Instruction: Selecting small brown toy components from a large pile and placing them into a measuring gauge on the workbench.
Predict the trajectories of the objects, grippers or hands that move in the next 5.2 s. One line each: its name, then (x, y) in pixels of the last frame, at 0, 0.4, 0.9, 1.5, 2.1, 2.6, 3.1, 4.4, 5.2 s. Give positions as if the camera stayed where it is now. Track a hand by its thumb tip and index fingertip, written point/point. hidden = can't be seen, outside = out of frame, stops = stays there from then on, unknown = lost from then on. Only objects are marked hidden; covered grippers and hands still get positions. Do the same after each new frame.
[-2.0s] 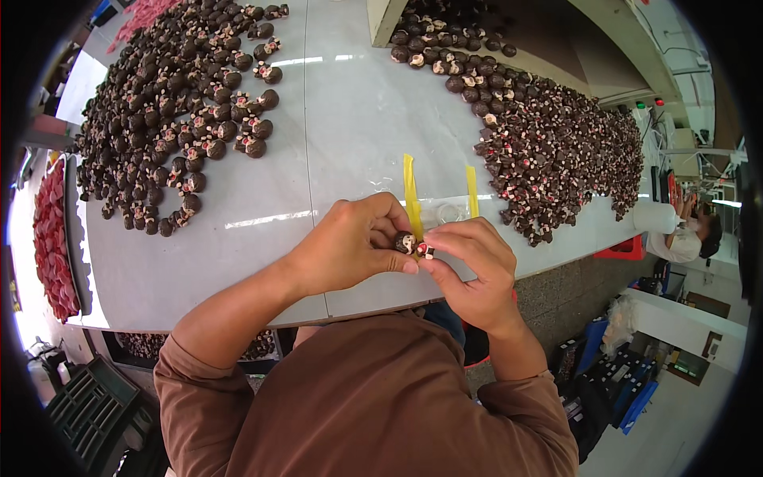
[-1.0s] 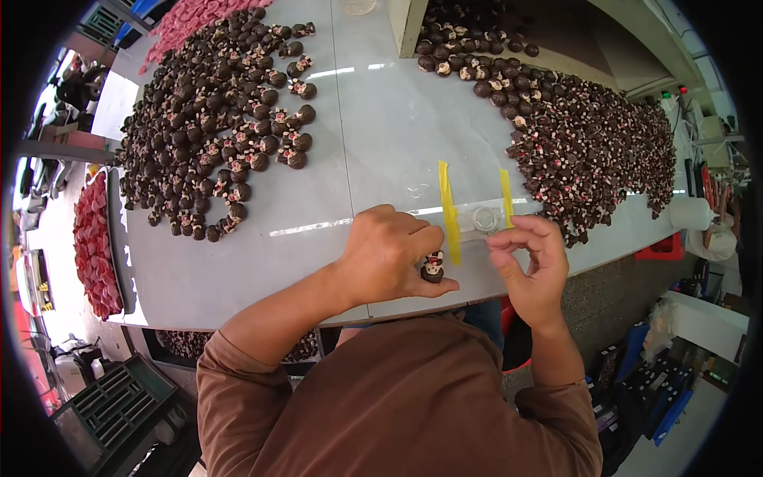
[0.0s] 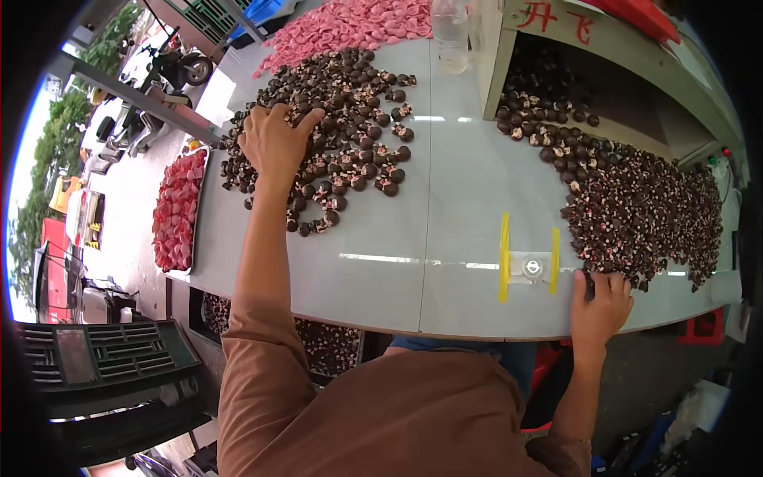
round brown doll head: hidden hidden hidden (474, 242) (487, 263) (491, 269) (492, 269) (491, 291) (465, 276)
small brown and red doll body: hidden (567, 274) (569, 287) (568, 283) (552, 275) (544, 275) (544, 281) (504, 293) (465, 263)
left hand: (321, 111)/(284, 108) (374, 95)/(352, 81) (520, 141)/(500, 128) (473, 256)/(484, 236) (485, 273)/(489, 259) (487, 279)/(499, 259) (490, 280)/(496, 259) (491, 305)/(495, 277) (472, 280)/(459, 260)
right hand: (579, 272)/(592, 273) (564, 278)/(580, 273) (560, 290)/(577, 285) (557, 292)/(573, 278) (556, 281)/(556, 264) (549, 281)/(545, 265) (548, 288)/(546, 269) (505, 300)/(509, 282) (609, 294)/(613, 291)

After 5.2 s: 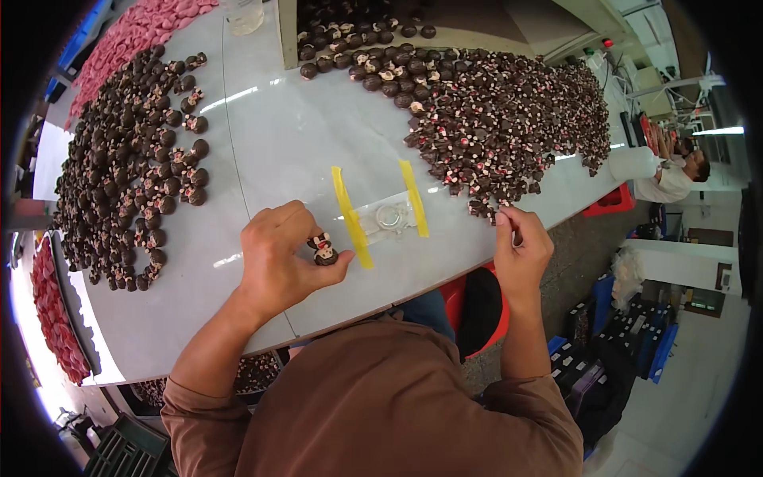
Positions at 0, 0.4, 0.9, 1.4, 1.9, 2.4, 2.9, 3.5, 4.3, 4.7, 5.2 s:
round brown doll head: (325, 255) (300, 217) hidden hidden hidden hidden hidden hidden hidden hidden hidden
small brown and red doll body: (320, 241) (292, 205) hidden hidden hidden hidden hidden hidden hidden hidden hidden
round brown doll head: hidden hidden hidden hidden (335, 132) (322, 221) (323, 222) (344, 239) (360, 255) (358, 258) (344, 279)
small brown and red doll body: hidden (460, 215) (462, 221) (444, 226) (443, 221) (430, 219) (418, 217) (416, 221) (376, 257) (375, 259) (345, 264)
left hand: (337, 255)/(310, 242) (315, 219)/(280, 208) (169, 139)/(143, 142) (365, 104)/(365, 79) (341, 133)/(335, 122) (323, 216)/(331, 208) (329, 236)/(330, 210) (344, 252)/(348, 224) (363, 272)/(357, 244) (362, 277)/(355, 246) (361, 291)/(347, 257)
right hand: (504, 213)/(507, 208) (463, 223)/(472, 208) (457, 228)/(461, 211) (440, 236)/(442, 216) (441, 231)/(443, 208) (437, 226)/(431, 205) (428, 221)/(416, 204) (427, 224)/(412, 208) (381, 262)/(378, 246) (381, 266)/(377, 248) (423, 247)/(436, 232)

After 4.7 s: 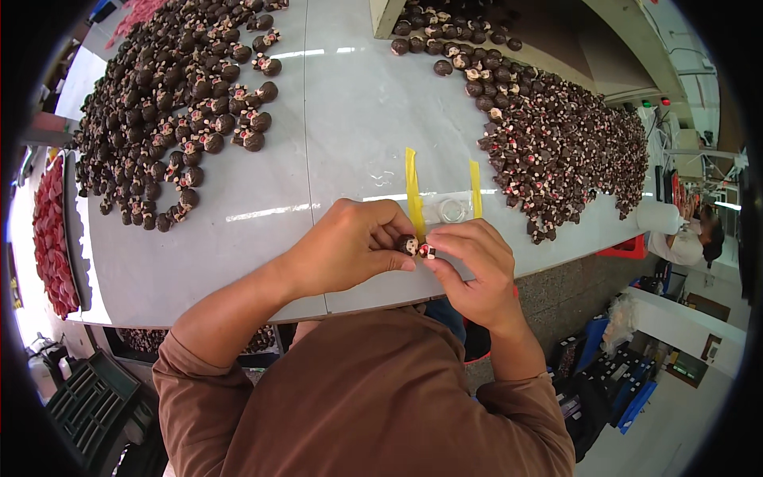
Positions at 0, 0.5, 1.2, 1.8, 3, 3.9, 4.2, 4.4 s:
round brown doll head: (408, 246) (390, 264) (353, 168) hidden hidden hidden hidden hidden
small brown and red doll body: (427, 250) (394, 248) (346, 153) hidden hidden hidden hidden hidden
round brown doll head: hidden hidden hidden hidden (389, 207) (402, 222) (401, 219) (406, 225)
small brown and red doll body: hidden hidden (512, 236) (500, 230) (488, 238) (471, 219) (472, 219) (477, 224)
left hand: (409, 266)/(407, 232) (403, 279)/(399, 242) (370, 175)/(330, 151) (191, 96)/(147, 105) (398, 225)/(401, 197) (396, 234)/(417, 208) (399, 234)/(410, 206) (404, 243)/(411, 213)
right hand: (430, 258)/(434, 240) (472, 248)/(487, 237) (505, 239)/(521, 234) (495, 238)/(502, 218) (485, 245)/(491, 224) (479, 224)/(472, 203) (479, 227)/(471, 203) (481, 232)/(477, 209)

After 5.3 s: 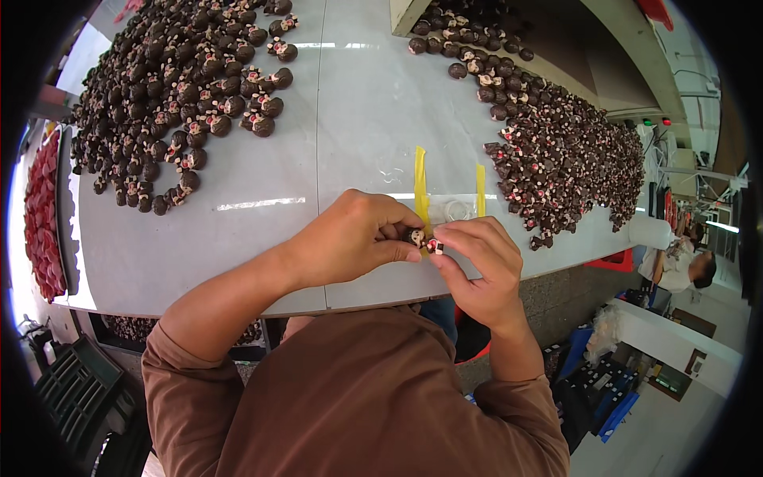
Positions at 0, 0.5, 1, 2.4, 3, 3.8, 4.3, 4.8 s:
round brown doll head: (414, 237) (410, 254) (381, 248) hidden hidden hidden hidden hidden
small brown and red doll body: (435, 246) (425, 247) (380, 230) hidden hidden hidden hidden hidden
round brown doll head: hidden hidden hidden hidden (452, 133) (394, 201) (403, 213) (405, 216)
small brown and red doll body: hidden hidden hidden (490, 237) (489, 235) (475, 222) stops
left hand: (413, 257)/(415, 229) (420, 281)/(437, 236) (391, 249)/(370, 227) (435, 91)/(441, 68) (452, 129)/(457, 121) (397, 217)/(402, 191) (401, 229)/(407, 202) (404, 235)/(409, 204)
right hand: (437, 252)/(439, 232) (431, 256)/(453, 228) (541, 255)/(546, 249) (483, 246)/(493, 227) (482, 244)/(491, 223) (479, 230)/(480, 212) (477, 227)/(474, 207) (477, 231)/(474, 211)

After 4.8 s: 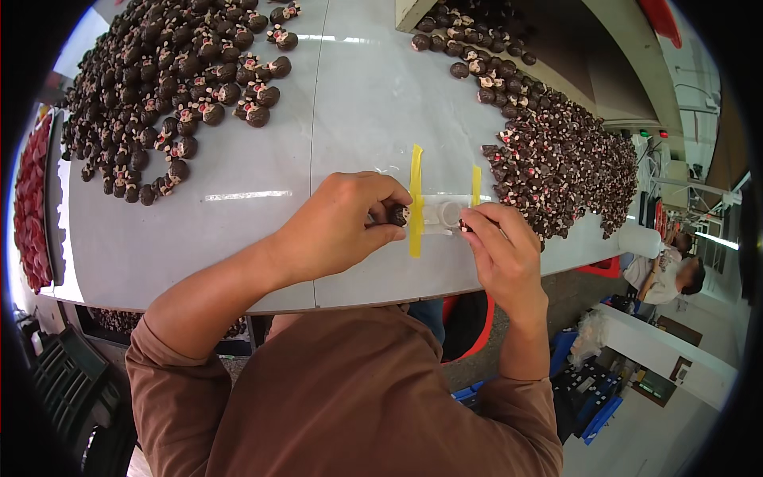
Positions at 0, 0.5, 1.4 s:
round brown doll head: (398, 215) (405, 238) (404, 255)
small brown and red doll body: (465, 225) (431, 247) (421, 249)
left hand: (396, 234)/(403, 203) (401, 253)/(405, 227) (403, 275)/(423, 233)
right hand: (470, 233)/(468, 213) (432, 254)/(441, 236) (419, 262)/(435, 238)

